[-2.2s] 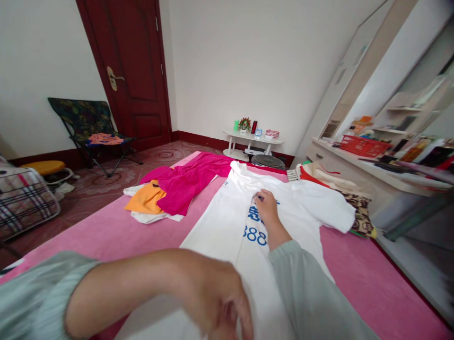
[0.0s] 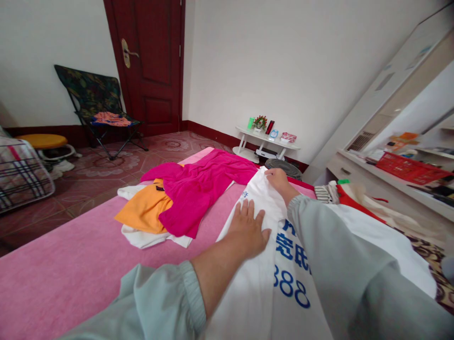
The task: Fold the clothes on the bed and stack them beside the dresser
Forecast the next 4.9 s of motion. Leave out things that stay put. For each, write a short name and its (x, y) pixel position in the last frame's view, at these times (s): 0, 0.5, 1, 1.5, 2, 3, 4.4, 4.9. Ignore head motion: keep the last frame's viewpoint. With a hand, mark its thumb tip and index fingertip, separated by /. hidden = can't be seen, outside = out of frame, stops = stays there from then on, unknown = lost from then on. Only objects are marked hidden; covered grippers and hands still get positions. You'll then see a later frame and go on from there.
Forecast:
white T-shirt with blue print: (266, 260) (271, 262) (270, 261) (269, 264) (269, 264) (272, 286) (280, 321) (280, 319)
right hand: (268, 177)/(264, 175) (276, 169)/(274, 170) (277, 187)/(279, 182) (279, 197)/(279, 190) (298, 208)/(301, 210) (282, 237)/(282, 217) unknown

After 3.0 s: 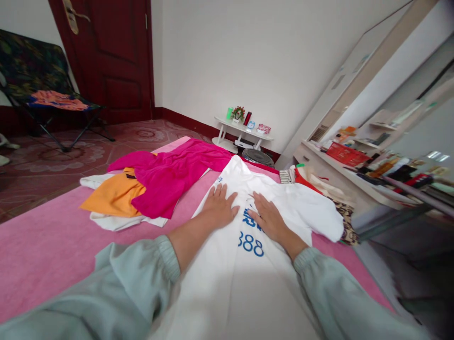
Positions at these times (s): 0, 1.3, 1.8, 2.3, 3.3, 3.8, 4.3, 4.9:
white T-shirt with blue print: (240, 250) (244, 272) (244, 271) (239, 272) (247, 299) (233, 282) (232, 248) (238, 236)
left hand: (240, 206)/(236, 193) (252, 233)/(244, 210) (249, 231)/(243, 210) (244, 217)/(238, 196) (245, 209)/(254, 192) (249, 179)/(254, 175) (239, 190)/(240, 190) (237, 194)/(244, 189)

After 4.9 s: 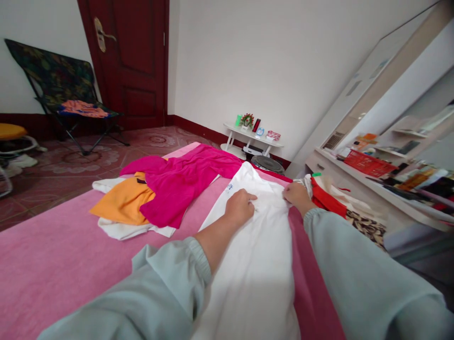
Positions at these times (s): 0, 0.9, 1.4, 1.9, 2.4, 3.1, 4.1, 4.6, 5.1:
white T-shirt with blue print: (250, 250) (253, 248) (252, 249) (251, 248) (252, 254) (239, 285) (234, 319) outside (276, 266)
left hand: (249, 203)/(256, 197) (248, 202)/(253, 202) (242, 199)/(245, 203) (242, 199)/(245, 202) (241, 200)/(244, 202) (257, 211)/(256, 205) (174, 272)/(202, 277) outside (254, 229)/(246, 223)

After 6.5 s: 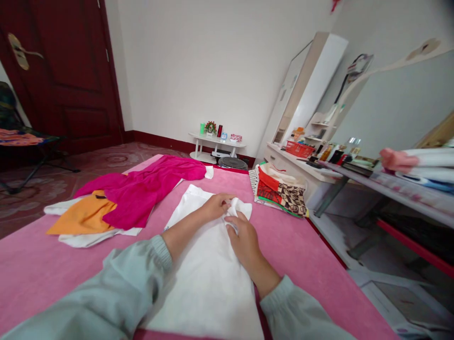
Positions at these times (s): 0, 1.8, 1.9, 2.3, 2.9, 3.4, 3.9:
white T-shirt with blue print: (209, 260) (207, 256) (207, 255) (211, 252) (211, 252) (208, 256) (207, 250)
left hand: (229, 205)/(238, 198) (194, 193)/(191, 194) (194, 192)/(191, 194) (192, 187)/(190, 188) (203, 194)/(203, 189) (221, 213)/(220, 199) (207, 214)/(203, 202)
right hand: (230, 226)/(223, 220) (243, 203)/(244, 204) (242, 203)/(244, 205) (245, 198)/(246, 199) (243, 198)/(242, 187) (222, 208)/(227, 199) (260, 208)/(254, 204)

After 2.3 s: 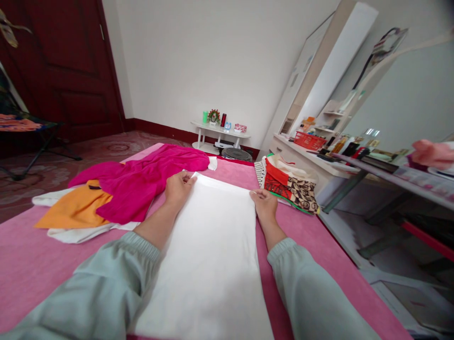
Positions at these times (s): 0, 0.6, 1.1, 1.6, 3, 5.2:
white T-shirt with blue print: (214, 247) (215, 248) (211, 251) (211, 244) (213, 254) (189, 256)
left hand: (195, 178)/(192, 180) (207, 187)/(207, 181) (226, 207)/(225, 192) (210, 208)/(206, 194) (244, 255)/(247, 226) (127, 274)/(116, 276)
right hand: (252, 191)/(252, 192) (250, 192)/(249, 180) (227, 202)/(232, 192) (268, 202)/(261, 198) unknown

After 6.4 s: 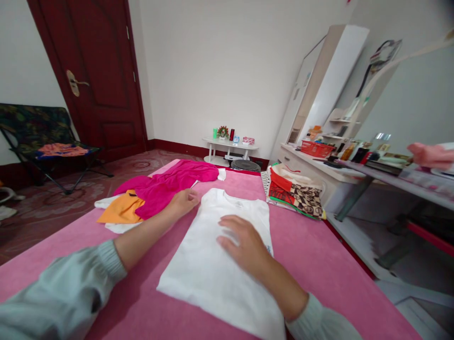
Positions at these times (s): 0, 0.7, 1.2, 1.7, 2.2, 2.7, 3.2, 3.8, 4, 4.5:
left hand: (203, 201)/(200, 197) (222, 189)/(219, 180) (209, 194)/(209, 190) (219, 207)/(220, 204) (224, 218)/(219, 204) (169, 297)/(191, 244) (173, 278)/(171, 275) (241, 225)/(246, 218) (249, 240)/(255, 227) (256, 254)/(263, 239)
right hand: (220, 240)/(219, 227) (190, 314)/(188, 260) (191, 300)/(189, 293) (183, 318)/(187, 293) (188, 302)/(192, 293) (212, 254)/(206, 268) (208, 263)/(208, 278) (195, 307)/(200, 313) (216, 268)/(218, 281) (264, 211)/(266, 203)

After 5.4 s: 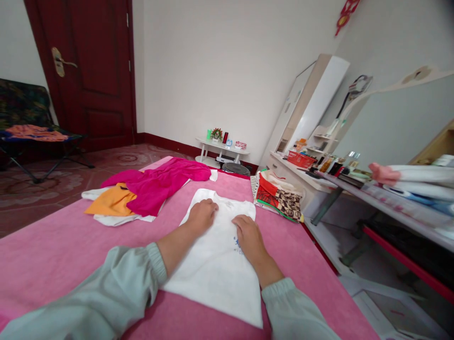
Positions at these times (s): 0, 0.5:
right hand: (240, 227)/(232, 222) (245, 227)/(247, 223)

